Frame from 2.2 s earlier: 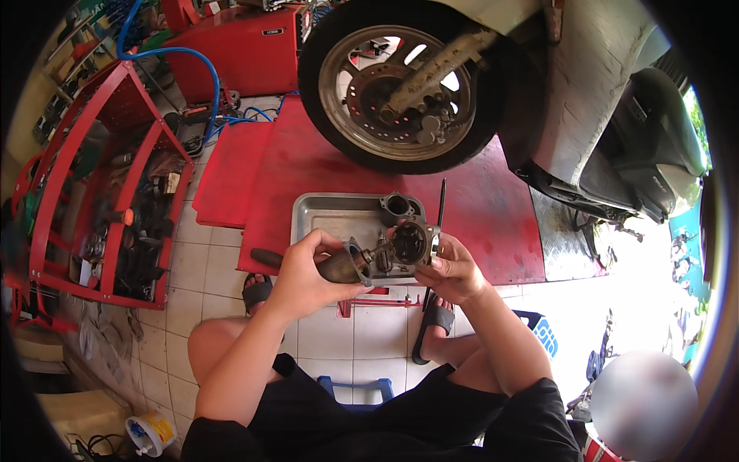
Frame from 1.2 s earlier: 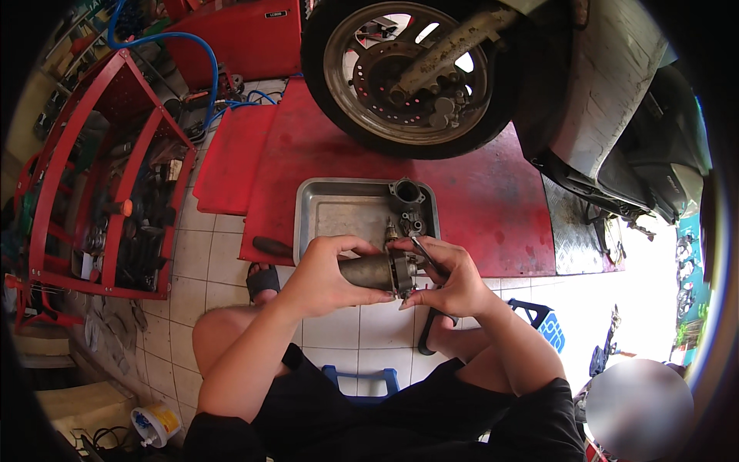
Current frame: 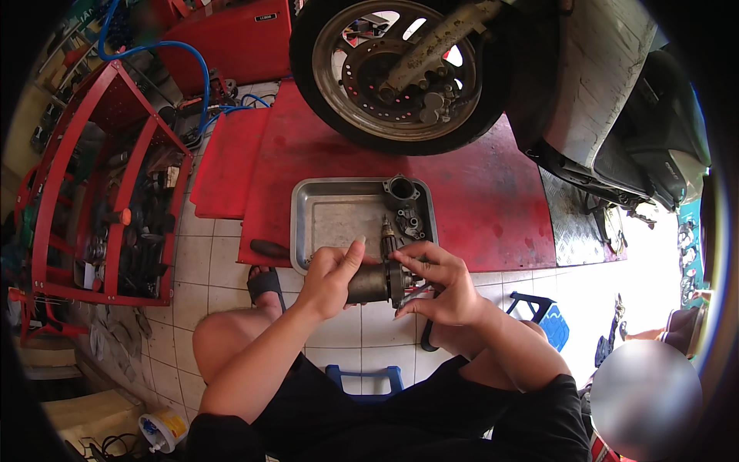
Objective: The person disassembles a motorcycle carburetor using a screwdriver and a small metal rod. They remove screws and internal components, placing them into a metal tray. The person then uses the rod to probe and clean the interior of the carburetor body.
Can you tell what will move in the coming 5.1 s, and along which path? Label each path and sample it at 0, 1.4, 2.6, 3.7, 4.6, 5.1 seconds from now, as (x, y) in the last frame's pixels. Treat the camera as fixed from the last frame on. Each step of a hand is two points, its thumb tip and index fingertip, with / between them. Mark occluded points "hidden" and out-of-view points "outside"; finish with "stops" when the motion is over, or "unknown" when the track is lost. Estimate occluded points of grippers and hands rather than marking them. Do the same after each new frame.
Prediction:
cylindrical metal motor housing: (366, 284) (382, 283) (385, 302) (373, 269) stops
metal motor end cap: (398, 283) (408, 280) (409, 300) (417, 273) (402, 266) (411, 271)
thin dark metal rod: (416, 295) (443, 278) (452, 275) (458, 271) (439, 284) (449, 268)
left hand: (359, 238)/(373, 270) (375, 265)/(378, 262) (375, 300)/(381, 291) (391, 293)/(379, 252) (364, 239)/(374, 264) (376, 254)/(374, 263)
right hand: (399, 316)/(395, 254) (409, 318)/(412, 252) (411, 340)/(410, 278) (410, 310)/(418, 240) (408, 313)/(434, 215) (408, 306)/(416, 243)

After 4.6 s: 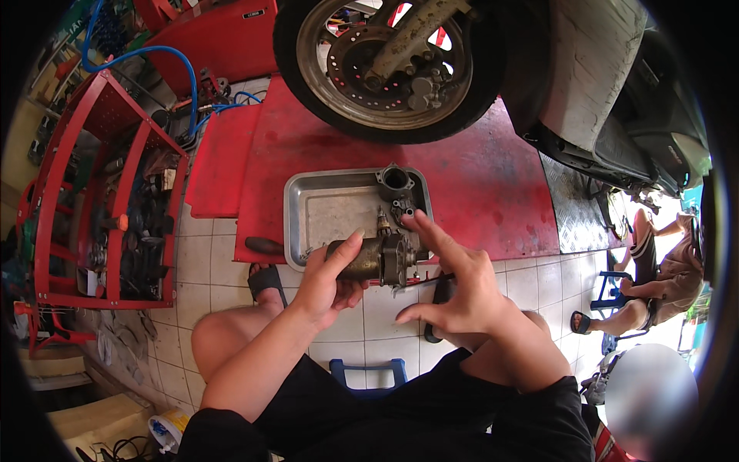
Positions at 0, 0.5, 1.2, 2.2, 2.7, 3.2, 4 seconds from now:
cylindrical metal motor housing: (358, 260) (360, 264) (341, 255) (353, 274) (353, 280) (355, 265) (368, 278)
metal motor end cap: (396, 260) (405, 265) (421, 257) (401, 277) (397, 282) (397, 267) (404, 281)
thin dark metal rod: (433, 280) (444, 262) (470, 239) (446, 270) (433, 284) (429, 258) (425, 291)
left hand: (355, 234)/(368, 259) (367, 249)/(367, 258) (349, 250)/(347, 240) (367, 270)/(357, 260) (365, 275)/(358, 270) (367, 250)/(362, 259) (368, 247)/(382, 263)
right hand: (402, 310)/(425, 207) (403, 302)/(409, 236) (418, 283)/(417, 235) (403, 308)/(404, 258) (396, 321)/(398, 249) (395, 292)/(396, 260) (407, 307)/(397, 252)

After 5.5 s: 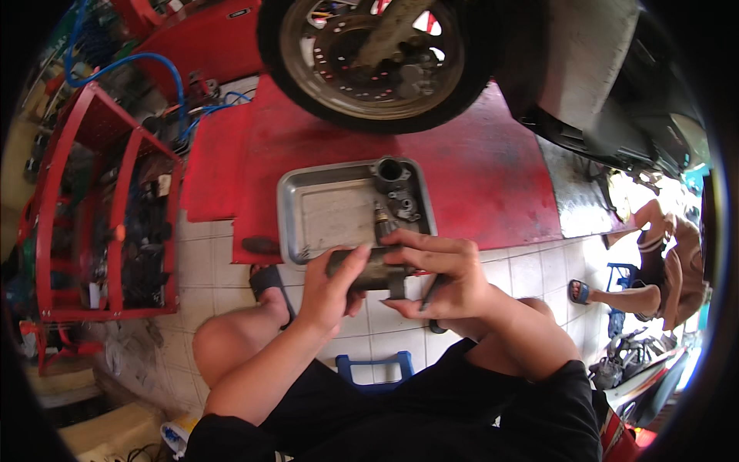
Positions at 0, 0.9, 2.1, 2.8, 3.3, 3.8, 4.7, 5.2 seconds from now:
cylindrical metal motor housing: (358, 268) (362, 250) (376, 231) (323, 300) (203, 233) (234, 226) (359, 265) (368, 268)
metal motor end cap: (396, 273) (383, 236) (358, 260) (355, 299) (243, 215) (273, 208) (382, 249) (375, 240)
thin dark metal rod: (432, 291) (428, 251) (427, 244) (368, 269) (325, 234) (327, 233) (428, 275) (414, 268)
small metal screw: (318, 245) (318, 245) (318, 245) (318, 245) (318, 245) (334, 254) (386, 280) hidden
left hand: (361, 247)/(365, 259) (335, 237)/(347, 248) (311, 231)/(359, 210) (349, 328)/(360, 268) (252, 234)/(226, 195) (284, 230)/(256, 186) (392, 277)/(374, 233) (388, 274)/(373, 227)
right hand: (396, 303)/(388, 257) (377, 261)/(407, 256) (395, 232)/(396, 265) (352, 286)/(362, 289) (346, 245)/(345, 238) (332, 246)/(332, 238) (406, 283)/(399, 270) (406, 274)/(397, 259)

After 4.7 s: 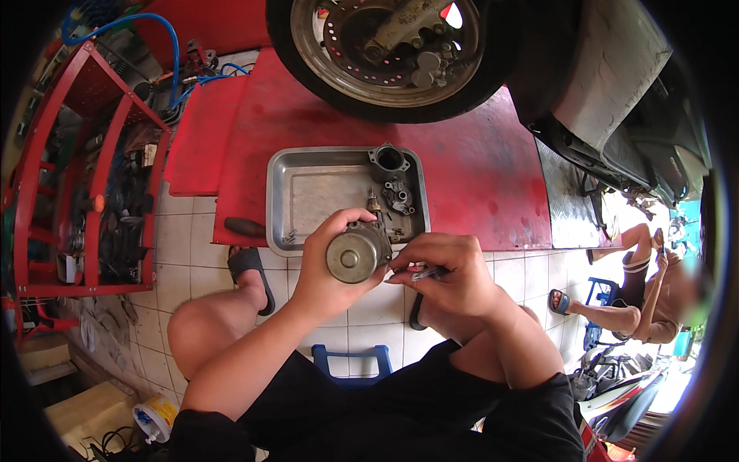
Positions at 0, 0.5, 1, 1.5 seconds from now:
thin dark metal rod: (427, 274) (412, 265) (419, 255) (413, 247)
right hand: (403, 279)/(398, 265) (402, 269)/(396, 253) stops

